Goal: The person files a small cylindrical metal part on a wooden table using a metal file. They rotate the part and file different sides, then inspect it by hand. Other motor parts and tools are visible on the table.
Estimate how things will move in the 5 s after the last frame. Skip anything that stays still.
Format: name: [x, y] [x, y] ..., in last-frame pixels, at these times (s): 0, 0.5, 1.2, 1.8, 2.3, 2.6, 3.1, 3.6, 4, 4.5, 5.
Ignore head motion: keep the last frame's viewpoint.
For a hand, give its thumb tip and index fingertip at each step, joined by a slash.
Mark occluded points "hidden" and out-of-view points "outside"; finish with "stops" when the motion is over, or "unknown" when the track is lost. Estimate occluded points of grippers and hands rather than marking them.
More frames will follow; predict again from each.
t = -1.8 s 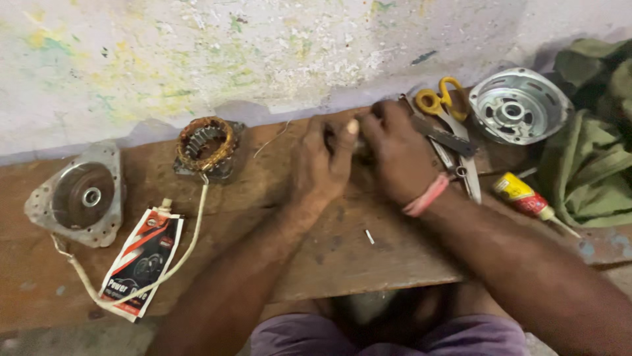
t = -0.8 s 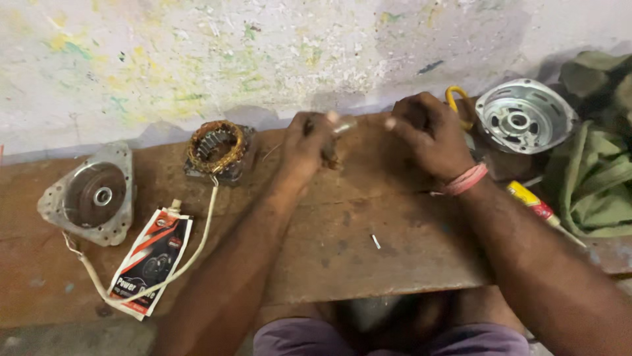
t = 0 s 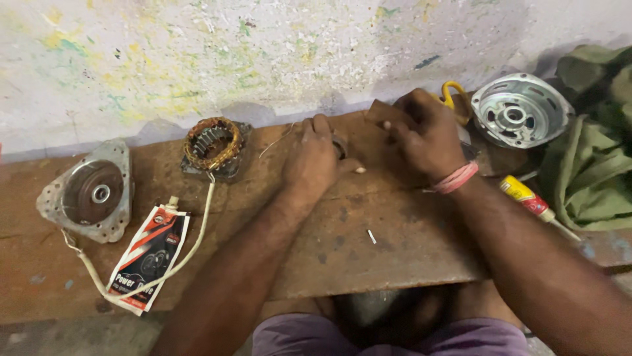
dark strip of sandpaper: [385, 115] [385, 109] [399, 116] [362, 139] [382, 130] [380, 131] [365, 141] [366, 127] [365, 124] [367, 121] [368, 136]
left hand: [362, 168]/[323, 127] [338, 174]/[340, 130] [364, 177]/[341, 129] [354, 167]/[344, 130] [358, 168]/[347, 130] [362, 170]/[349, 131] [357, 166]/[351, 131] [357, 169]/[350, 133] [358, 167]/[355, 119] [357, 168]/[354, 120] [358, 167]/[353, 129]
right hand: [388, 124]/[395, 116] [394, 104]/[379, 106] [389, 133]/[397, 125] [355, 145]/[371, 144] [367, 127]/[378, 132] [363, 134]/[374, 130] [351, 144]/[371, 148] [350, 127]/[368, 132] [350, 126]/[366, 131] [349, 124]/[367, 128] [351, 131]/[368, 136]

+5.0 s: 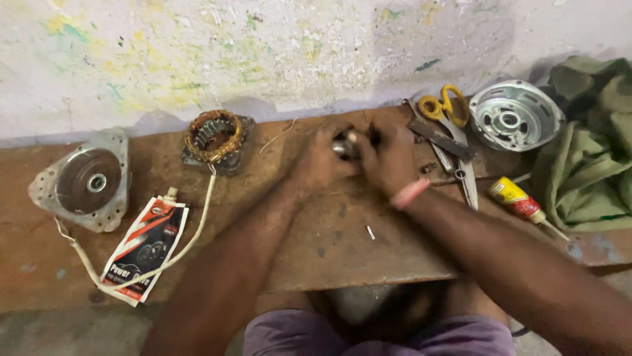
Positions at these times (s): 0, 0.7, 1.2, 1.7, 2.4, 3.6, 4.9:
dark strip of sandpaper: [370, 135] [376, 144] [395, 119] [365, 139] [365, 131] [366, 129] [361, 137]
left hand: [360, 165]/[356, 129] [365, 179]/[362, 130] [369, 182]/[359, 133] [360, 171]/[357, 142] [362, 171]/[356, 131] stops
right hand: [353, 130]/[370, 135] [377, 124]/[393, 127] [389, 113]/[390, 115] [352, 137]/[367, 136] [353, 140]/[354, 133] [355, 120]/[366, 120] [355, 145]/[364, 138]

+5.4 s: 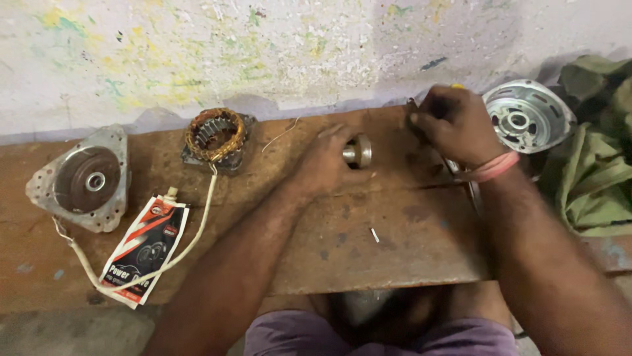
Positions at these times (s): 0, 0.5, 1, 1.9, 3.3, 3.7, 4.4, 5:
dark strip of sandpaper: [415, 119] [401, 172] stops
flat dark metal file blade: [437, 131] [427, 125] [441, 105] [411, 121] [400, 130] [404, 128] [405, 124] [415, 121]
left hand: [374, 177]/[360, 130] [376, 178]/[367, 128] [377, 160]/[361, 129] [368, 120]/[365, 115] [368, 169]/[359, 124] [370, 168]/[359, 121] [367, 167]/[360, 129] [359, 146]/[363, 115]
right hand: [410, 119]/[418, 116] [430, 127]/[438, 120] [430, 113]/[435, 95] [383, 133]/[387, 108] [382, 142]/[376, 129] [384, 140]/[376, 131] [386, 137]/[381, 125] [396, 131]/[387, 125]

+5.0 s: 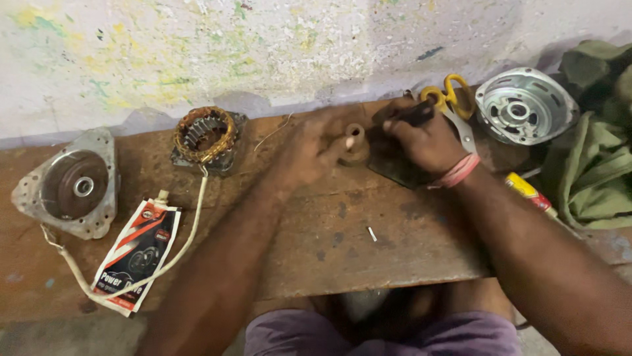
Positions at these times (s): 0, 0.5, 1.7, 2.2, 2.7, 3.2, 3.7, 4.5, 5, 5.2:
flat dark metal file blade: [409, 117] [397, 122] [402, 121] [396, 110] [389, 115] [396, 108] [393, 113] [396, 108] [395, 113] [398, 113]
left hand: [352, 144]/[355, 112] [360, 145]/[351, 107] [346, 117]/[354, 112] [346, 113]/[357, 117] [343, 97]/[362, 115] [345, 97]/[362, 113] [339, 93]/[360, 110] [336, 94]/[357, 112] [349, 101]/[364, 117] [351, 105]/[364, 115]
right hand: [389, 127]/[381, 121] [382, 131]/[376, 121] [383, 133]/[375, 115] [375, 124]/[381, 123] [375, 134]/[382, 125] stops

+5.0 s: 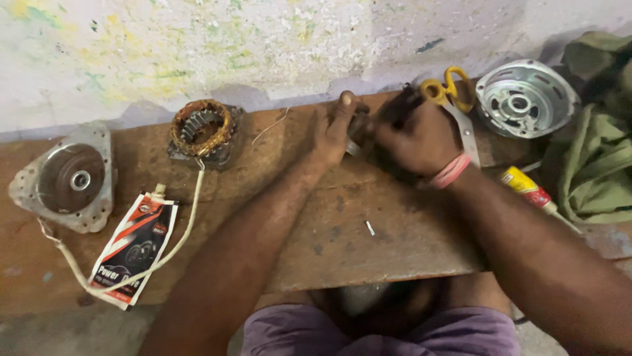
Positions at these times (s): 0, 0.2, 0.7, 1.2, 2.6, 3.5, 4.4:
flat dark metal file blade: [393, 109] [396, 109] [387, 113] [396, 102] [386, 117] stops

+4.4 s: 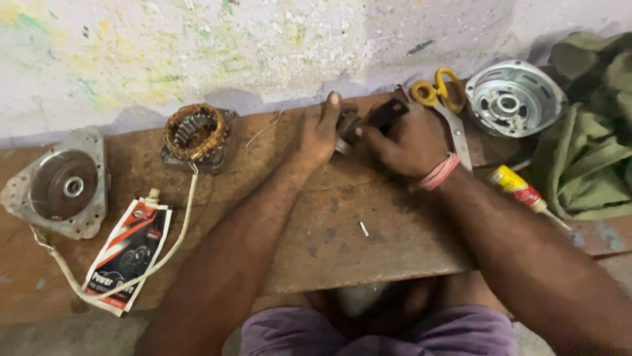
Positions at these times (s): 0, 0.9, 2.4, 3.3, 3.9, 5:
flat dark metal file blade: [378, 119] [387, 104] [428, 80] [404, 99] [382, 110] [381, 110]
left hand: [336, 95]/[353, 107] [343, 99]/[358, 111] [368, 168]/[363, 111] [358, 158]/[354, 104] stops
right hand: [369, 126]/[376, 128] [370, 119]/[380, 118] [405, 87]/[406, 93] [378, 111]/[383, 111] [368, 125]/[378, 128] [363, 122]/[371, 121]

